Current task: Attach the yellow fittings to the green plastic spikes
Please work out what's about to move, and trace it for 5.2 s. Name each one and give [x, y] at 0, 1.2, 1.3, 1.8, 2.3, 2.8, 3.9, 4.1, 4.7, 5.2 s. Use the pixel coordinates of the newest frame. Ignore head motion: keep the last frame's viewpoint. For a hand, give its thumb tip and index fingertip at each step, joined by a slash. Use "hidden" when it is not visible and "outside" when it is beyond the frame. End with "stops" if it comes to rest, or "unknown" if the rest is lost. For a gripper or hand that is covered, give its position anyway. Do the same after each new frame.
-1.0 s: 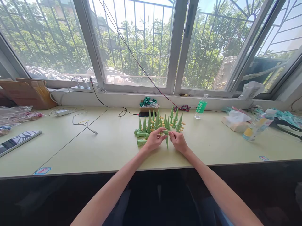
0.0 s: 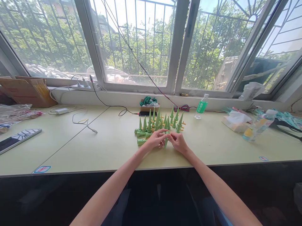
green plastic spike: [167, 139] [167, 138] [167, 138] [167, 139] [166, 139] [166, 139] [166, 136] [167, 139] [167, 142] [161, 131]
left hand: [169, 135]/[169, 132] [169, 137]/[171, 130] [169, 137]/[171, 130] [169, 138]/[171, 130] [170, 138]/[171, 131] [170, 139]/[172, 132] [168, 141]/[170, 133] [167, 144]/[171, 136] [167, 147]/[171, 141] [165, 135]/[164, 128]
right hand: [167, 135]/[172, 142] [169, 134]/[172, 142] [168, 134]/[173, 142] [168, 134]/[173, 142] [168, 134]/[172, 142] [168, 135]/[173, 142] [172, 131]/[173, 139] [173, 130]/[173, 137] [172, 130]/[173, 136] [167, 135]/[164, 136]

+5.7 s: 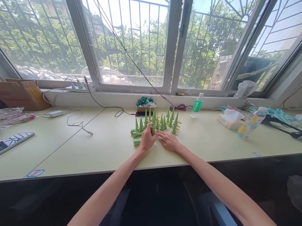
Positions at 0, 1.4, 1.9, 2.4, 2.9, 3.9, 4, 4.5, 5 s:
left hand: [156, 132]/[155, 125] [157, 134]/[157, 126] [162, 134]/[158, 125] [160, 134]/[158, 126] [159, 135]/[158, 128] [162, 134]/[158, 128] [161, 134]/[158, 127] stops
right hand: [160, 139]/[155, 134] [160, 136]/[158, 136] [162, 134]/[160, 135] [163, 131]/[160, 132] [163, 129]/[164, 131] [163, 130]/[165, 133] [162, 130]/[164, 132] [162, 131]/[162, 132] [162, 132]/[161, 132]

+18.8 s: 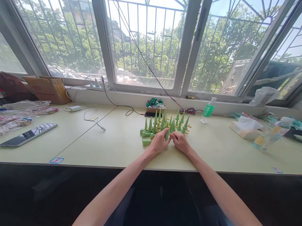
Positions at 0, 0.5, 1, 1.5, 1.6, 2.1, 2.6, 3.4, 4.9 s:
left hand: [171, 138]/[170, 130] [171, 139]/[171, 130] [171, 139]/[171, 131] [170, 139]/[171, 131] [170, 139]/[171, 131] [170, 135]/[172, 129] [171, 136]/[172, 133] [171, 136]/[168, 140] [171, 136]/[172, 138]
right hand: [171, 134]/[173, 140] [171, 134]/[173, 141] [171, 134]/[173, 141] [171, 133]/[173, 141] [171, 133]/[173, 141] [173, 132]/[176, 140] [173, 131]/[177, 140] [169, 139]/[170, 139] [177, 133]/[178, 126]

